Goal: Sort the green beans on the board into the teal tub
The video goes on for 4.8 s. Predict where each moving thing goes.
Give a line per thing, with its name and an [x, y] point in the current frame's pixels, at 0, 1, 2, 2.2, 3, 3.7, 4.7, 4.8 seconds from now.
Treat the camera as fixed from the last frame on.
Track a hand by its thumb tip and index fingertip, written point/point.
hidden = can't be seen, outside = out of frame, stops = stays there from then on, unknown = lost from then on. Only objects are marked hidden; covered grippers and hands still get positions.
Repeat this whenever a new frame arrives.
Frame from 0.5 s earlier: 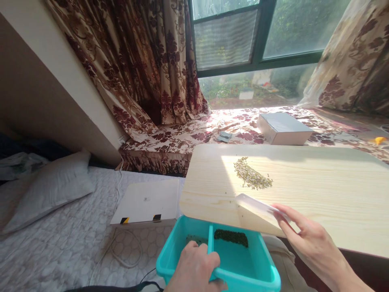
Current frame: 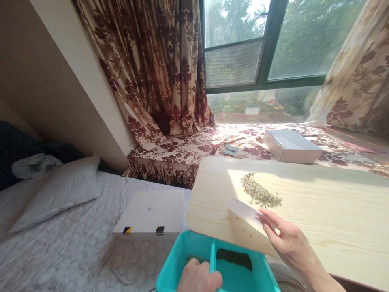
teal two-compartment tub: [219, 266] [216, 272] [255, 288] [248, 285] [240, 279] [255, 288] [232, 285] [229, 283]
flat white plastic scraper: [249, 213] [248, 220] [247, 227] [244, 243] [299, 215] [282, 237] [248, 223] [246, 223]
left hand: [213, 286]/[213, 290] outside/[211, 291] outside outside outside outside outside outside
right hand: [264, 219]/[254, 212] [262, 223]/[253, 218] [259, 234]/[248, 225] [264, 251]/[249, 244] [315, 224]/[304, 213] [295, 249]/[281, 232] [262, 229]/[251, 221] [260, 229]/[250, 221]

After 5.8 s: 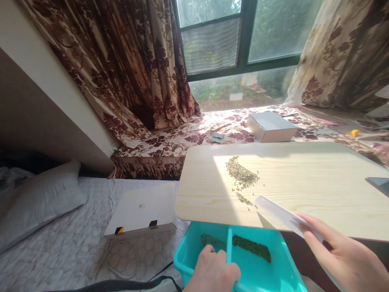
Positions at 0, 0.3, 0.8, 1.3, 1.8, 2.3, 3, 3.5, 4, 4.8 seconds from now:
teal two-compartment tub: [236, 258] [237, 260] [235, 258] [236, 262] [251, 261] [254, 255] [253, 258] [253, 251] [255, 256] [223, 263]
flat white plastic scraper: [281, 217] [282, 217] [275, 218] [271, 222] [280, 211] [275, 211] [270, 215] [270, 211] [259, 212] [257, 231]
left hand: outside/[228, 283] outside/[231, 281] outside/[229, 278] outside/[229, 281] outside/[244, 286] [248, 284]/[246, 281] [247, 284]/[244, 283] [250, 279]/[243, 280] [252, 283]/[251, 284] outside/[217, 283]
right hand: [306, 231]/[294, 214] [305, 230]/[292, 215] [298, 230]/[287, 217] [290, 233]/[281, 223] [301, 219]/[292, 209] [294, 219]/[285, 210] [287, 222]/[278, 213] [287, 220]/[278, 210] [278, 220]/[267, 210] [277, 240]/[267, 230]

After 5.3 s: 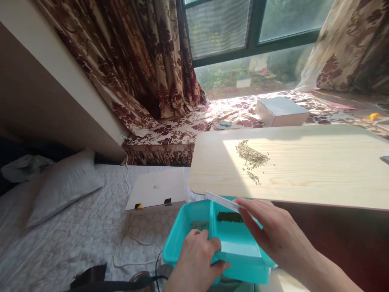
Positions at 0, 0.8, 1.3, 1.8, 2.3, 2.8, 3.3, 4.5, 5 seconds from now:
teal two-compartment tub: [219, 239] [235, 237] [239, 233] [242, 229] [243, 229] [242, 228] [240, 228] stops
flat white plastic scraper: [228, 204] [288, 192] [280, 188] [282, 191] [285, 192] [275, 186] [279, 192] [273, 185] [270, 190]
left hand: [226, 267]/[216, 256] [244, 266]/[230, 252] [248, 260]/[235, 248] [251, 260]/[237, 244] [251, 260]/[238, 244] [246, 256]/[236, 243] stops
right hand: [243, 210]/[232, 207] [305, 197]/[295, 188] [299, 195]/[289, 186] [300, 195]/[289, 189] [303, 199]/[291, 190] [292, 190]/[280, 184] [300, 199]/[288, 191] [289, 190]/[278, 182] [289, 196]/[279, 187]

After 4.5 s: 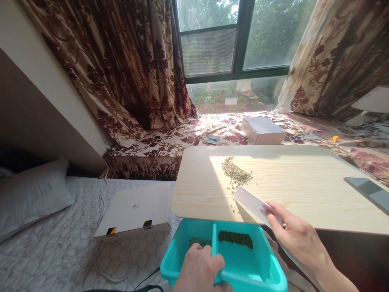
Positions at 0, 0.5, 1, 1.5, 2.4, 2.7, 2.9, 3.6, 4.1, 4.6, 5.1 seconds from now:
teal two-compartment tub: [222, 255] [222, 255] [213, 259] [235, 260] [251, 257] [250, 259] [239, 257] [224, 248] [221, 252] [218, 259] [218, 257]
flat white plastic scraper: [255, 206] [253, 211] [248, 220] [271, 214] [252, 221] [259, 216] [268, 204] [244, 202] [251, 204] [256, 219] [256, 216]
left hand: [228, 291]/[216, 273] [228, 290]/[216, 273] [219, 288]/[210, 276] outside/[229, 282] outside/[251, 284] outside/[246, 285] [232, 280]/[231, 280] [219, 271]/[217, 270] [224, 290]/[215, 276] outside/[212, 280] outside/[212, 280]
right hand: [270, 212]/[260, 203] [270, 218]/[261, 208] [265, 225]/[255, 216] [289, 222]/[280, 213] [270, 228]/[259, 220] [278, 223]/[268, 215] [282, 209]/[274, 203] [256, 207]/[250, 201] [265, 215]/[259, 205] [274, 231]/[265, 220] [274, 231]/[265, 219]

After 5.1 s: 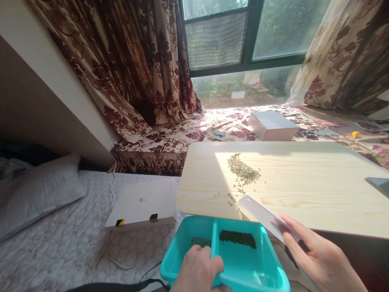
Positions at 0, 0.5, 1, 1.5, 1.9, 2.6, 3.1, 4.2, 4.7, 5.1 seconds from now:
teal two-compartment tub: [222, 255] [220, 258] [212, 259] [213, 259] [213, 259] [213, 259] [214, 258] [228, 250] [226, 248] [224, 247]
flat white plastic scraper: [264, 217] [262, 223] [217, 213] [223, 192] [221, 191] [218, 191] [215, 196] [235, 184] [230, 176] [233, 186]
left hand: outside/[216, 276] outside/[214, 279] outside/[207, 279] outside/[209, 278] outside/[210, 279] [221, 287]/[210, 274] [222, 283]/[210, 272] [240, 288]/[225, 272] unknown
right hand: [284, 232]/[274, 219] [281, 235]/[271, 222] [240, 224]/[227, 219] [234, 193]/[230, 191] [230, 192]/[227, 190] [229, 192]/[225, 188] [227, 195]/[221, 192] [246, 187]/[241, 182] [240, 175]/[236, 176] [245, 187]/[239, 186]

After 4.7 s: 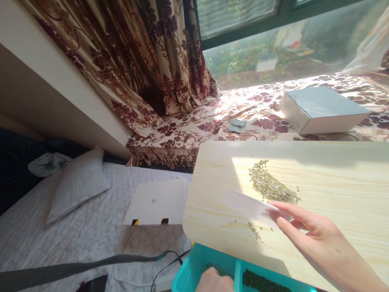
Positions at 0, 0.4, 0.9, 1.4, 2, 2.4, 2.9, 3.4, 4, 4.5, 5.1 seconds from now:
teal two-compartment tub: [243, 291] [241, 285] [239, 278] [242, 286] [239, 290] outside outside outside outside outside outside
flat white plastic scraper: [254, 209] [257, 222] [263, 236] [290, 254] [303, 272] [304, 274] outside [323, 276] [301, 275] [306, 284] [312, 288]
right hand: [271, 215]/[263, 209] [278, 233]/[267, 223] [287, 258]/[279, 244] [319, 285]/[310, 262] outside/[326, 283] outside/[326, 290] outside outside/[340, 285] outside/[313, 274] outside/[324, 291] outside

